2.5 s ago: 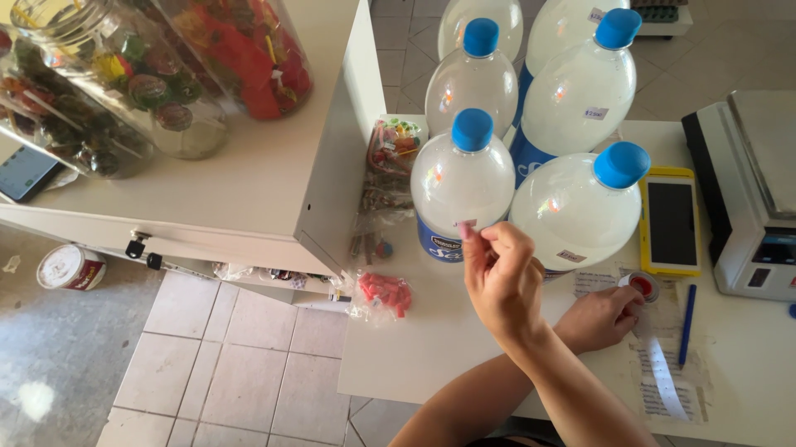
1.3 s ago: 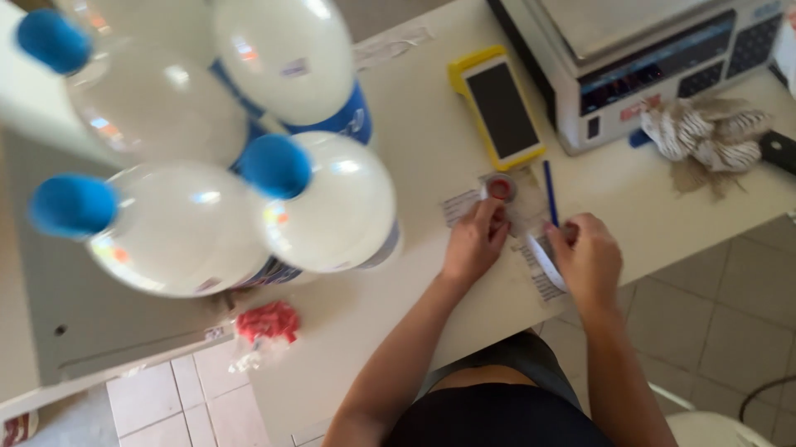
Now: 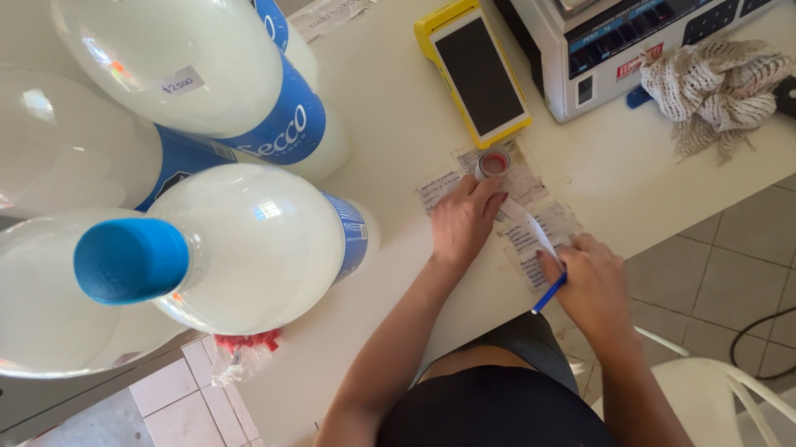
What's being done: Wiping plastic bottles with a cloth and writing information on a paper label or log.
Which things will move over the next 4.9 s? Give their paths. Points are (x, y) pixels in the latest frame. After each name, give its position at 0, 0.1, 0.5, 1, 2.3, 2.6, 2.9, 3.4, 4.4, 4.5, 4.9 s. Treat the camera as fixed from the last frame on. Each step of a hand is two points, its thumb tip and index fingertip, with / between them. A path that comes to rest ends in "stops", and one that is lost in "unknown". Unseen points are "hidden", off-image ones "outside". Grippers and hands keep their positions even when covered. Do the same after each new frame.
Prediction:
blue ballpoint pen: (555, 288) (561, 289) (615, 264) (570, 227) (570, 228) (567, 226) (568, 226) (568, 224) (589, 225) (597, 216) (553, 181)
right hand: (542, 256)/(562, 272) (548, 259)/(572, 270) (562, 228)/(553, 232) (519, 210)/(530, 216) (519, 208)/(528, 217) (518, 207)/(526, 215) (518, 207)/(529, 216) (521, 205)/(530, 215) (540, 201)/(545, 213) (555, 195)/(560, 207) (531, 204)/(537, 195)

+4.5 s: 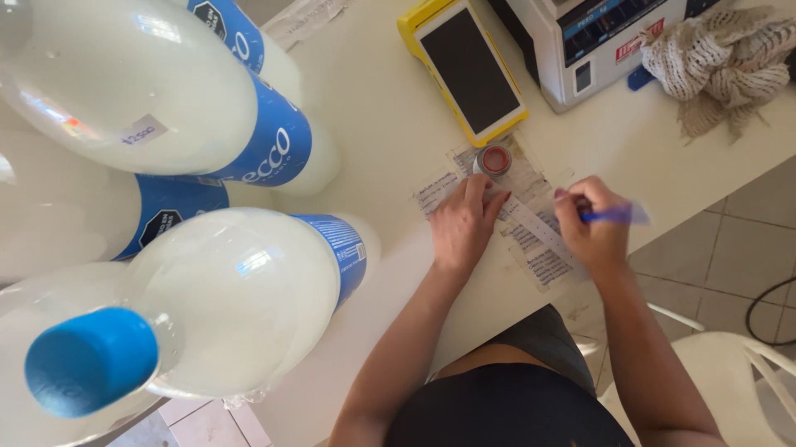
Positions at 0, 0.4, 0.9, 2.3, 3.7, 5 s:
blue ballpoint pen: (603, 216) (551, 181) stops
roll of white labels with red core: (494, 161) (492, 161) (499, 163) (492, 166) (492, 164) (482, 177)
small white price sticker: hidden hidden hidden (494, 206) (529, 206) outside
left hand: (504, 195)/(486, 187) (507, 195)/(487, 187) (497, 191)/(468, 168) (482, 190)/(465, 167) (481, 182)/(465, 165) (482, 191)/(466, 169)
right hand: (557, 190)/(564, 202) (533, 202)/(538, 192) (518, 210)/(514, 200) (504, 204)/(499, 200) (543, 211)/(545, 210) outside

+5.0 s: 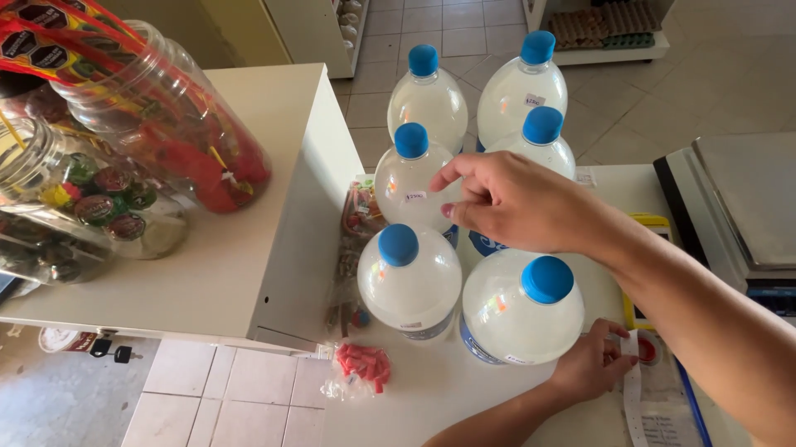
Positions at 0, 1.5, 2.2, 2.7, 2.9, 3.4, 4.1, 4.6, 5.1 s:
blue ballpoint pen: (690, 400) (690, 400) (690, 400) (691, 403) (705, 394) outside (686, 424) (680, 418) (684, 417)
left hand: (639, 360)/(625, 337) (636, 364)/(622, 340) (624, 364)/(614, 340) (631, 376)/(623, 348) (633, 382)/(631, 344) (629, 376)/(625, 342) (620, 367)/(616, 341) stops
right hand: (446, 208)/(434, 197) (399, 209)/(410, 119) (668, 301)/(700, 274) (685, 419)/(717, 431) (705, 413)/(722, 428) (641, 390)/(651, 402) (637, 376)/(644, 394) stops

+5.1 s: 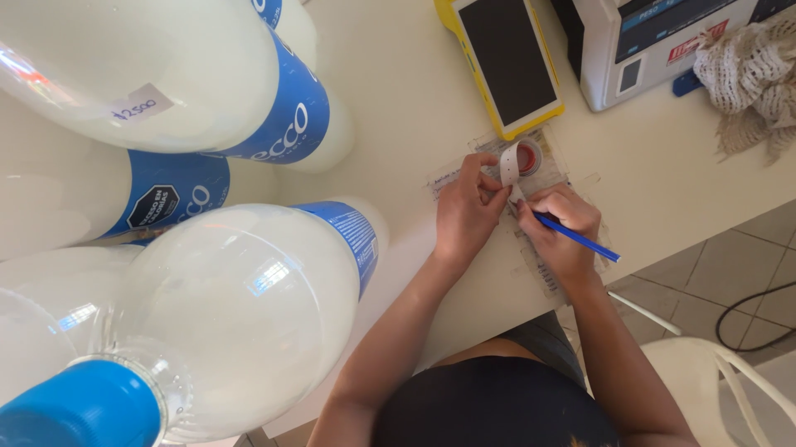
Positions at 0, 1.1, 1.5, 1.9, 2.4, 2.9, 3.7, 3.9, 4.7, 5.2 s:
blue ballpoint pen: (570, 233) (570, 232) (571, 233) (573, 231) (598, 161) (600, 167) stops
roll of white labels with red core: (520, 159) (521, 159) (520, 159) (520, 159) (517, 163) (522, 163) (514, 163) (514, 158) (512, 176) (516, 173)
small white price sticker: hidden hidden hidden hidden hidden (516, 193) (532, 199) (598, 114) outside outside
left hand: (505, 192)/(495, 166) (504, 192)/(495, 166) (504, 192)/(496, 167) (504, 191)/(495, 166) (511, 191)/(497, 166) (508, 186)/(496, 159) (496, 175)/(483, 152) (502, 176)/(489, 154) (505, 195)/(495, 165) (506, 192)/(496, 166)
right hand: (515, 196)/(528, 215) (519, 193)/(530, 214) (521, 192)/(531, 214) (526, 191)/(535, 212) (588, 184)/(601, 178) (522, 200)/(517, 189) (545, 202)/(547, 204) (607, 150)/(625, 127) unknown

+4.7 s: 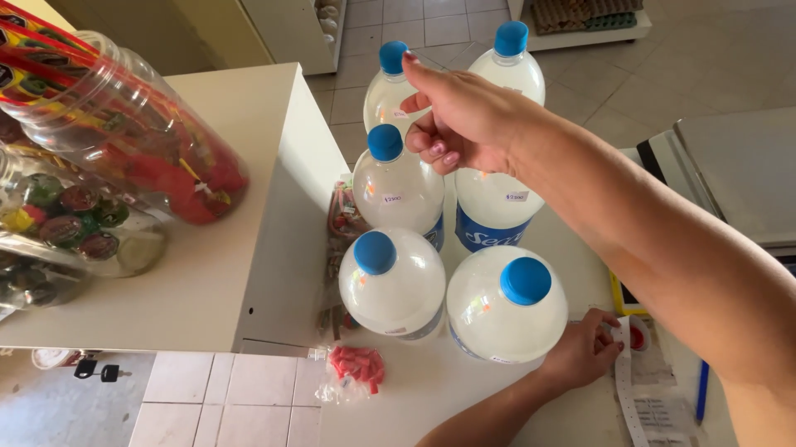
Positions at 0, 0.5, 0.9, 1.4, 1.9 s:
right hand: (403, 60)/(398, 111) (406, 65)/(404, 84) (383, 115)/(367, 25) (421, 129)/(380, 67) (369, 106)/(385, 54)

